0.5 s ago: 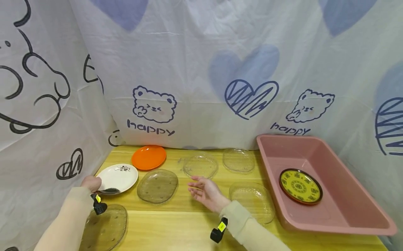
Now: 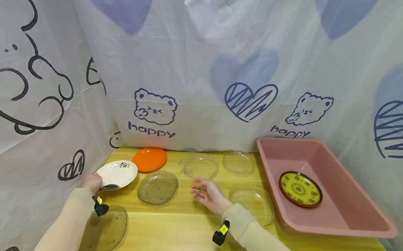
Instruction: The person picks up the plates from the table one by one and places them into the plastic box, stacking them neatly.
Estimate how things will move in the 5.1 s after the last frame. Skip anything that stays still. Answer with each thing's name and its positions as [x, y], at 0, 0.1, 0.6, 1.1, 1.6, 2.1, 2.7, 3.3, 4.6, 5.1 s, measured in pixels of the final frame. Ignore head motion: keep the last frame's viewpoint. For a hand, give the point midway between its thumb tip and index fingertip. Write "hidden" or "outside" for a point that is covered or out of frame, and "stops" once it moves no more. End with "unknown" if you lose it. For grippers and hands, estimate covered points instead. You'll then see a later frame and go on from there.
white plate with dark floral pattern: hidden hidden [131, 165] [154, 164] [177, 165] [193, 171] [204, 176] [212, 180] [220, 182] [228, 176]
right hand: [195, 179] [196, 180] [202, 179] [208, 179] [217, 177] [226, 174] [227, 173] [226, 174] [229, 177] [236, 174]

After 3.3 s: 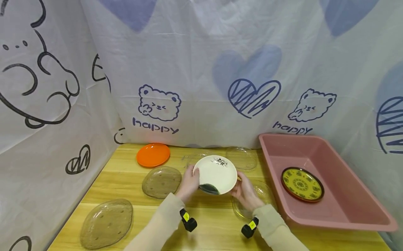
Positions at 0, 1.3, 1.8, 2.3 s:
white plate with dark floral pattern: [215, 175] [223, 177] [231, 171] [245, 162]
left hand: [198, 165] [207, 167] [205, 163] [217, 163]
right hand: [229, 169] [232, 173] [239, 169] [253, 159]

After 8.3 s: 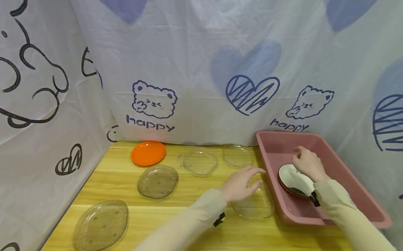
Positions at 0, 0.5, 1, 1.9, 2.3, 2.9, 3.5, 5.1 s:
orange plate: [149, 153] [149, 153] [149, 153] [149, 153] [149, 154] [145, 156] [135, 157] hidden
left hand: [260, 173] [221, 151] [182, 140] [142, 154] [143, 158] [137, 161] [129, 164] unknown
right hand: [288, 151] [259, 143] [229, 150] [210, 166] [210, 167] [209, 168] [208, 170] [211, 169]

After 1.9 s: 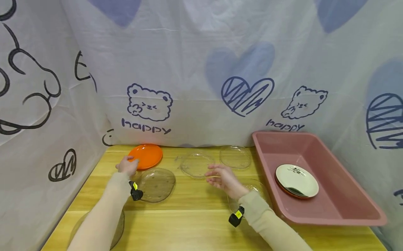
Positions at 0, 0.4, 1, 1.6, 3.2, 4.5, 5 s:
orange plate: [145, 156] [145, 157] [141, 159] [131, 161] hidden [202, 163] [209, 169]
left hand: [138, 157] [139, 161] [133, 165] [125, 168] unknown
right hand: [207, 168] [207, 169] [206, 170] [205, 172] [208, 171] [216, 161] [215, 165]

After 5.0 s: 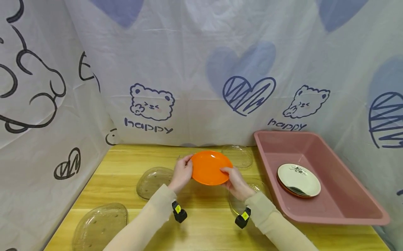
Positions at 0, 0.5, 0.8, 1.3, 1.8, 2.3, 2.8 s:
orange plate: [211, 168] [211, 168] [212, 169] [218, 167] [234, 161] [253, 152] [275, 150]
left hand: [192, 155] [193, 155] [193, 155] [194, 154] [199, 153] [216, 156] [239, 164]
right hand: [216, 164] [216, 166] [217, 166] [225, 165] [238, 158] [258, 152] [278, 149]

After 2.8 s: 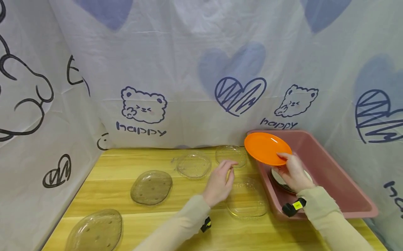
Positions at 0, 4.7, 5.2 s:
orange plate: [268, 149] hidden [291, 175]
left hand: [233, 164] [274, 195] [274, 195]

